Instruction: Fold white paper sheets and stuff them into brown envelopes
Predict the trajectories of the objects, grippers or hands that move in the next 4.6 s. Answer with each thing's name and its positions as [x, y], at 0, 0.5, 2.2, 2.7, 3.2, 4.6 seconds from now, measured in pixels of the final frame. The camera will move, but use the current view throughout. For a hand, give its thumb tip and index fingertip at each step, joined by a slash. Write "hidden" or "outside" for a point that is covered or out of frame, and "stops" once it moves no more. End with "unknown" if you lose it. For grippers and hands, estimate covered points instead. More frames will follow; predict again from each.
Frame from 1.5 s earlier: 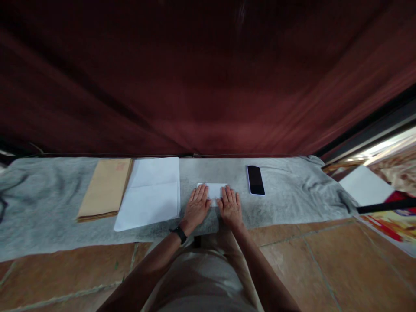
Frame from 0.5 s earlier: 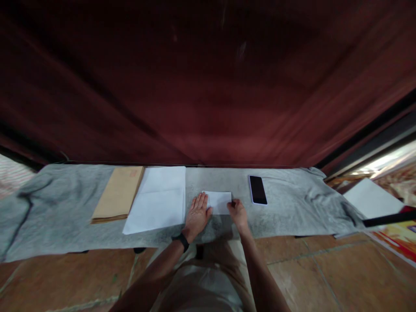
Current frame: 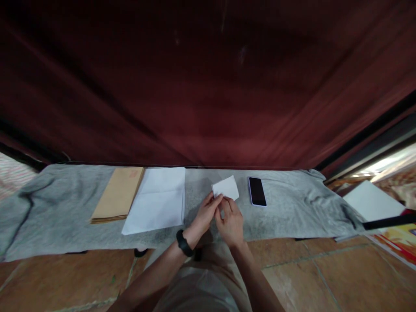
folded white paper: [226, 190] [219, 198] stops
brown envelope: [119, 192] [119, 192] [122, 193] [114, 195] [103, 197] [167, 207]
left hand: [220, 196]/[223, 192] [209, 196]/[212, 193] [107, 202]/[103, 206] unknown

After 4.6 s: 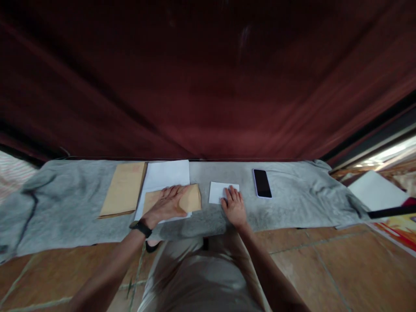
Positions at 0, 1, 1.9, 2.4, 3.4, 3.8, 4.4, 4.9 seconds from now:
brown envelope: [172, 201] [164, 206] stops
left hand: [184, 215]/[187, 188] [222, 202]/[222, 189] [224, 203]/[224, 191] [222, 199]/[221, 187] [214, 196]/[213, 185] [213, 194]/[209, 182] [218, 190]/[215, 184] [220, 193]/[216, 186]
right hand: [223, 200]/[225, 190] [229, 199]/[228, 189] [229, 199]/[231, 189] [233, 201]/[235, 190] [234, 196]/[236, 186] [232, 197]/[231, 188] [227, 205]/[223, 191] [241, 191]/[233, 189]

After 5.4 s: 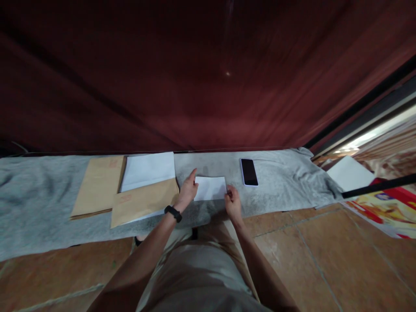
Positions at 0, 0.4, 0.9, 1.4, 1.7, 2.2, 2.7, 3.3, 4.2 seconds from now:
left hand: [196, 184]/[195, 169] [196, 186]/[203, 175] [209, 199]/[214, 193] [213, 210]/[217, 197] [213, 209]/[217, 196] [209, 206]/[211, 193] [210, 197]/[211, 186] [209, 194]/[207, 182] [208, 194]/[206, 182]
right hand: [227, 194]/[226, 187] [217, 199]/[214, 190] [217, 199]/[215, 190] [208, 198]/[207, 189] [209, 199]/[210, 188] [214, 199]/[216, 187] [216, 195]/[216, 185] [217, 192]/[219, 181] [221, 197]/[221, 187]

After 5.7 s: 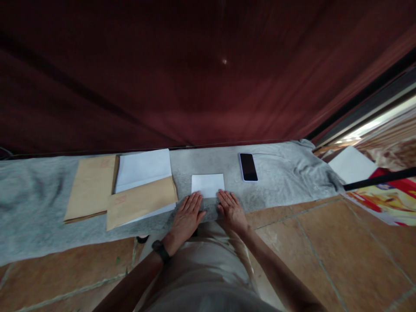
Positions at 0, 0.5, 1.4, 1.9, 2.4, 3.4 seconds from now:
right hand: [219, 206]/[217, 194] [223, 195]/[221, 186] [223, 187]/[224, 177] [215, 193]/[213, 182] [212, 196]/[211, 185] [182, 192]/[180, 193]

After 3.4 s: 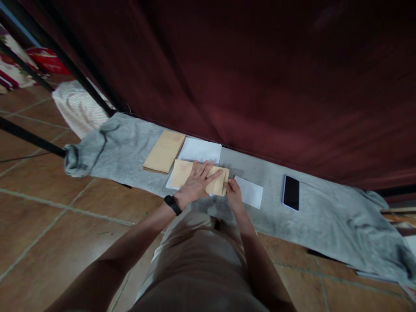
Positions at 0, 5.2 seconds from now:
brown envelope: [200, 178] [232, 207]
left hand: [209, 195]/[220, 171] [221, 214]/[242, 205]
right hand: [226, 184]/[224, 185] [237, 225]/[233, 221]

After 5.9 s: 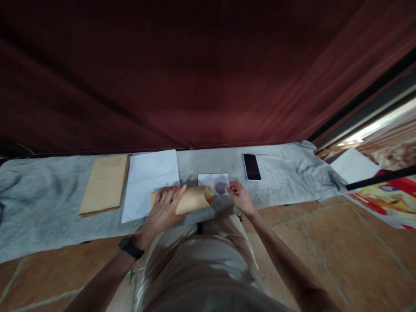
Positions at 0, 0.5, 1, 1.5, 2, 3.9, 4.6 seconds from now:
folded white paper: [214, 184] [214, 184] [217, 185] [230, 178] [224, 179] [221, 185] [212, 192]
right hand: [228, 190]/[227, 184] [220, 182]/[218, 172] [228, 182]/[226, 184] [231, 190]/[230, 186] [224, 191]/[223, 188] [230, 185]/[226, 184] [215, 192]/[214, 196]

